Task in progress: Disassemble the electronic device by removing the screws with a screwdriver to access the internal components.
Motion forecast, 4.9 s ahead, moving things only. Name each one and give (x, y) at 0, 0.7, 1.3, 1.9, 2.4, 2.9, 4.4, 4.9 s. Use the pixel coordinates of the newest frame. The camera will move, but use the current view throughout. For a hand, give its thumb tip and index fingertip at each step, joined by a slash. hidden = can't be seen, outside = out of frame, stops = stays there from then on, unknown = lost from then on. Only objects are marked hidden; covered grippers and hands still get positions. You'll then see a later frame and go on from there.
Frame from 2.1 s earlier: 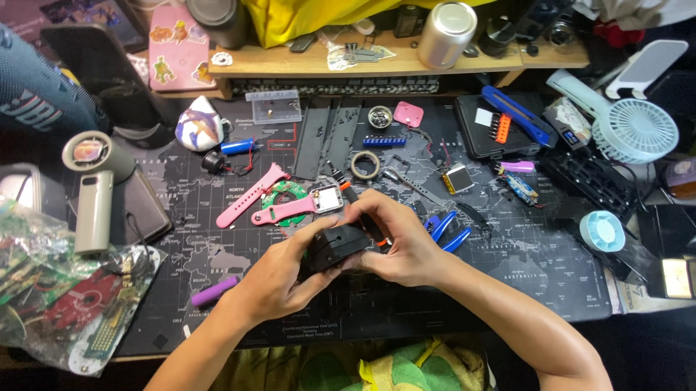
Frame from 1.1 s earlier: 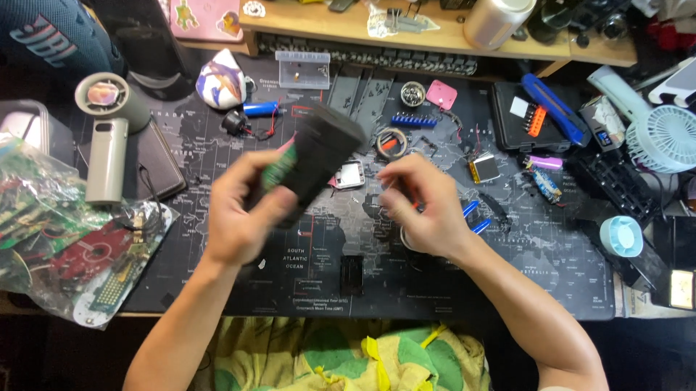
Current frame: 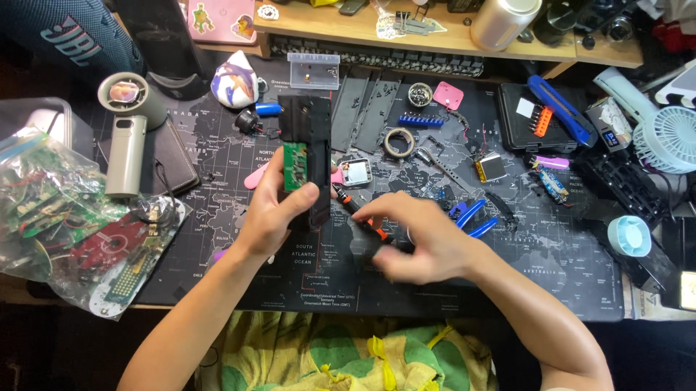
black speaker body with green circuit board: (306, 161) (367, 194) (375, 197) (381, 197) (382, 196) (392, 206) (383, 209) (394, 202)
small black plastic cover plate: (367, 250) (378, 213) (382, 214) (380, 218) hidden hidden hidden hidden
left hand: (313, 189)/(312, 151) (379, 238)/(353, 159) (394, 238)/(356, 163) (394, 236)/(356, 167) (383, 229)/(359, 171) (385, 239)/(373, 178) (365, 208)/(384, 189) (377, 213)/(375, 192)
right hand: (375, 255)/(356, 217) (393, 207)/(395, 190) (396, 211)/(398, 199) (391, 215)/(404, 206) (389, 218)/(415, 201) (399, 229)/(416, 142) (390, 233)/(382, 162) (389, 216)/(400, 187)

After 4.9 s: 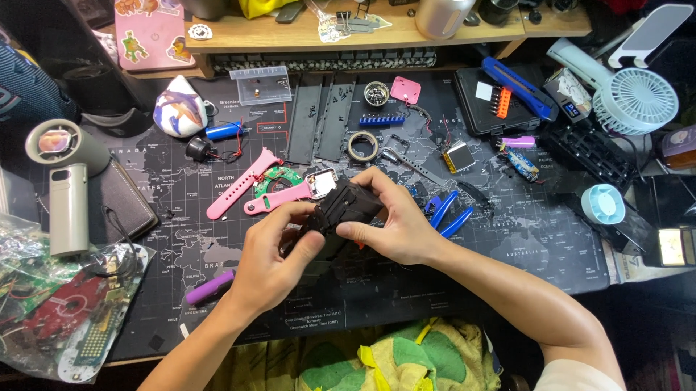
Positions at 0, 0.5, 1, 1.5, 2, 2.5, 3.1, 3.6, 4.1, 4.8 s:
black speaker body with green circuit board: (339, 217) (344, 216) (340, 216) (328, 218) (318, 210) (321, 233) (323, 233) (324, 231) (327, 231) (320, 227)
left hand: (321, 232)/(320, 209) (316, 232)/(309, 200) (319, 230)/(312, 200) (310, 222)/(307, 195) (310, 233)/(298, 192) (318, 248)/(313, 213) (315, 246)/(313, 215) (314, 246)/(312, 214) (315, 247)/(312, 216) (313, 241)/(309, 209)
right hand: (336, 232)/(345, 200) (339, 227)/(350, 194) (339, 228)/(348, 195) (335, 217)/(339, 185) (343, 217)/(352, 183) (324, 240)/(318, 211) (325, 238)/(323, 212) (329, 240)/(328, 214) (331, 241)/(329, 213) (326, 238)/(326, 212)

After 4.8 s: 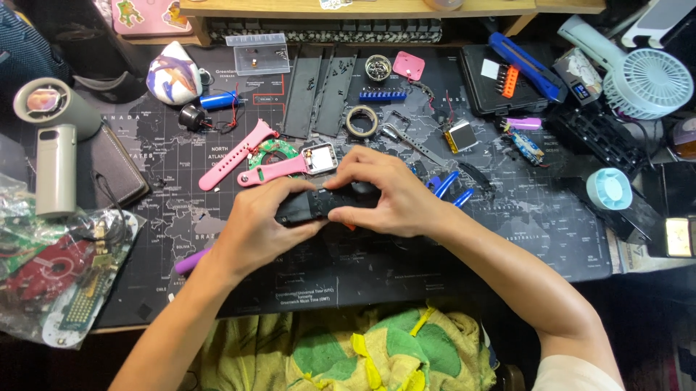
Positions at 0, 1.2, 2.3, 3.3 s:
black speaker body with green circuit board: (324, 204) (344, 198) (333, 199) (322, 199)
left hand: (316, 219)/(313, 187) (325, 200)/(335, 186) (328, 210)/(323, 173) (316, 219)/(309, 186)
right hand: (329, 215)/(330, 189) (340, 198)/(337, 185) (338, 209)/(328, 174) (331, 204)/(326, 180)

